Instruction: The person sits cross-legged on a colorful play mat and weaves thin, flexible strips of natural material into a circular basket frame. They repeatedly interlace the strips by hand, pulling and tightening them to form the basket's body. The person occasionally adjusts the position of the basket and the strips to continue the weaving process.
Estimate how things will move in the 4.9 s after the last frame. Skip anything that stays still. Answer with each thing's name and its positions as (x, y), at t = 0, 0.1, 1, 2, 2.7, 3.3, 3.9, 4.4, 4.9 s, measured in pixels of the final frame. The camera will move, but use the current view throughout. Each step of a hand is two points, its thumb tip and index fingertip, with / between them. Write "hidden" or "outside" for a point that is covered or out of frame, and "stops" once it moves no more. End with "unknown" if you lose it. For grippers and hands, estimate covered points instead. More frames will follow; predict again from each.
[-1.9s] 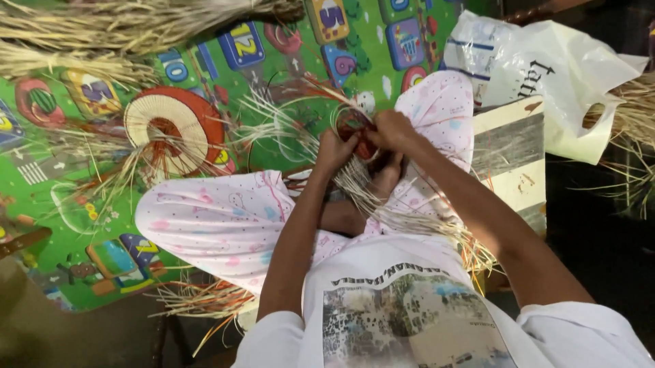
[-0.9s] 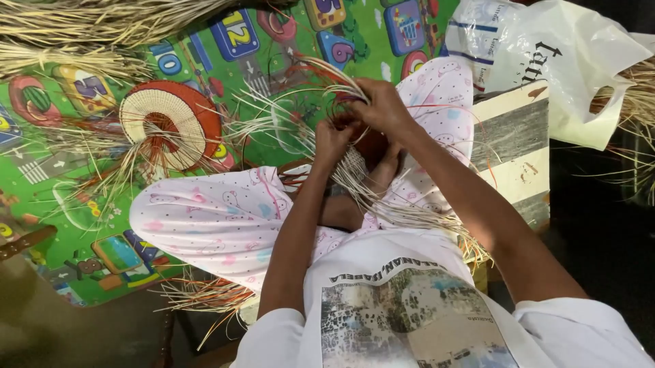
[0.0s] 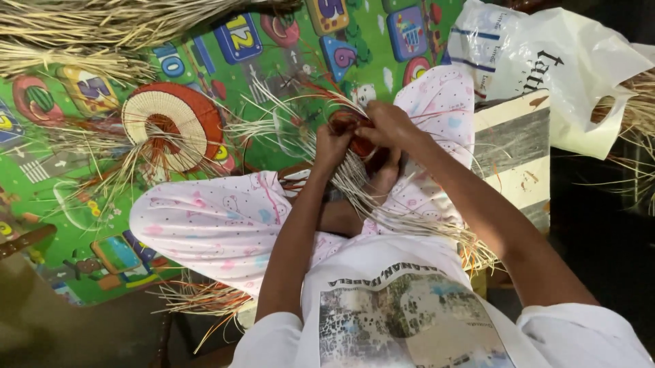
left hand: (359, 125)/(353, 131) (360, 125)/(355, 127) (363, 130)/(349, 139) (359, 126)/(352, 132) (363, 120)/(357, 126) (368, 120)/(359, 119) (371, 125)/(358, 127) (182, 21)/(191, 31) unknown
right hand: (355, 133)/(364, 122) (351, 127)/(358, 121) (363, 119)/(370, 121) (381, 130)/(384, 125) (360, 110)/(361, 109) (358, 114)/(360, 107) (380, 125)/(384, 114) (404, 150)/(405, 125) (529, 196)/(537, 195)

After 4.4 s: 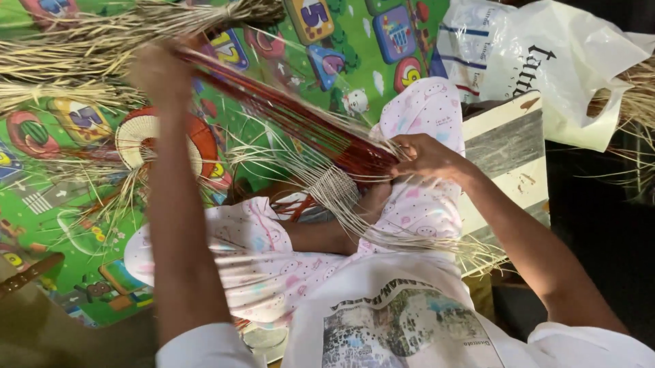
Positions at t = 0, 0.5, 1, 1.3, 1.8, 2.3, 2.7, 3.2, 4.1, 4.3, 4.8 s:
right hand: (391, 170)/(391, 142) (524, 203)/(533, 201) (374, 150)/(381, 127) (361, 180)/(367, 155) (461, 254)/(450, 243) (439, 189)/(435, 161) (342, 133)/(343, 138) unknown

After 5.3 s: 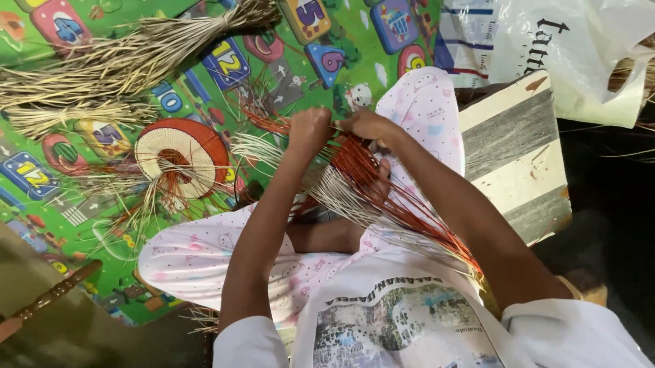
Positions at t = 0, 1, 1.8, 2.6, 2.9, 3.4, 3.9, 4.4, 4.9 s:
left hand: (329, 124)/(325, 129) (354, 138)/(350, 123) (302, 205)/(306, 212) (247, 219)/(254, 213) (156, 268)/(152, 267) (252, 330)/(258, 330) (306, 178)/(310, 182) (252, 102)/(262, 107) unknown

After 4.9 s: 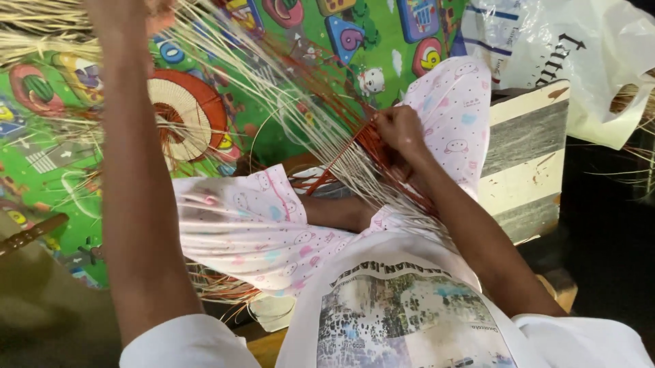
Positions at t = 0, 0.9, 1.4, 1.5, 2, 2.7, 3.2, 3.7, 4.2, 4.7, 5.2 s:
red and cream basket weaving with long loose strips: (360, 151) (360, 146) (358, 150) (357, 151) (359, 155) (357, 149) (355, 148) (354, 146) (354, 152) (357, 149) (356, 164)
right hand: (379, 118)/(383, 131) (338, 173)/(343, 175) (330, 168)/(332, 175) (317, 164)/(317, 174) (314, 181)/(322, 181) (315, 169)/(328, 164) (339, 167)/(340, 165) (331, 165)/(342, 166) (319, 181)/(327, 174) (339, 163)/(337, 161) (316, 171)/(324, 173)

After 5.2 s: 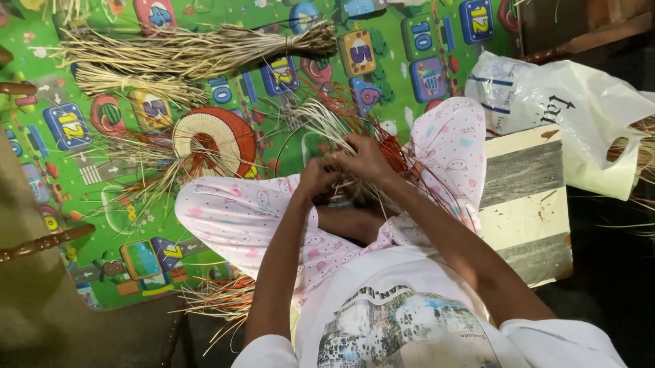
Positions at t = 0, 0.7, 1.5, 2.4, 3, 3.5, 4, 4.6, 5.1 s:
left hand: (344, 172)/(338, 170) (342, 171)/(339, 168) (342, 173)/(339, 168) (345, 171)/(339, 170) (334, 157)/(338, 168) (349, 170)/(339, 167) (347, 172)/(340, 173) (356, 172)/(343, 165) (354, 176)/(345, 166)
right hand: (331, 158)/(337, 162) (335, 178)/(342, 174) (354, 179)/(358, 180) (351, 182)/(352, 172) (318, 153)/(334, 162) (356, 181)/(350, 166) (344, 166)/(357, 168) (343, 167)/(359, 167) (359, 173)/(369, 171)

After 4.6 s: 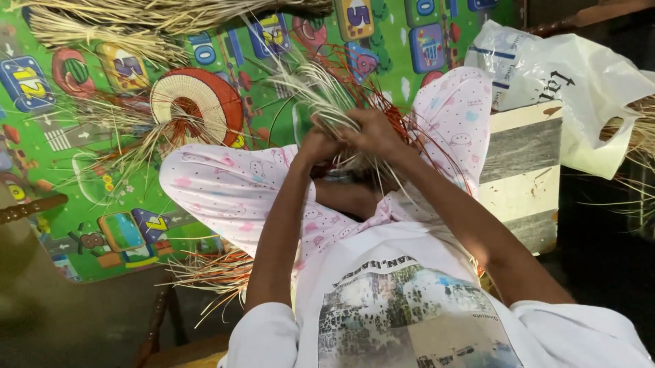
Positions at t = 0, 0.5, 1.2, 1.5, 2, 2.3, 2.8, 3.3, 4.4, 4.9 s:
left hand: (354, 143)/(340, 135) (353, 147)/(343, 137) (345, 142)/(336, 127) (353, 139)/(344, 135) (349, 140)/(347, 136) (356, 141)/(347, 138) (354, 130)/(348, 126) (355, 136)/(351, 131) (340, 138)/(332, 136) (357, 137)/(344, 138)
right hand: (342, 137)/(359, 138) (357, 144)/(368, 143) (338, 131)/(351, 122) (353, 139)/(367, 140) (341, 121)/(353, 110) (353, 141)/(370, 144) (363, 142)/(360, 131) (363, 133)/(363, 127) (338, 137)/(354, 125) (364, 125)/(359, 85)

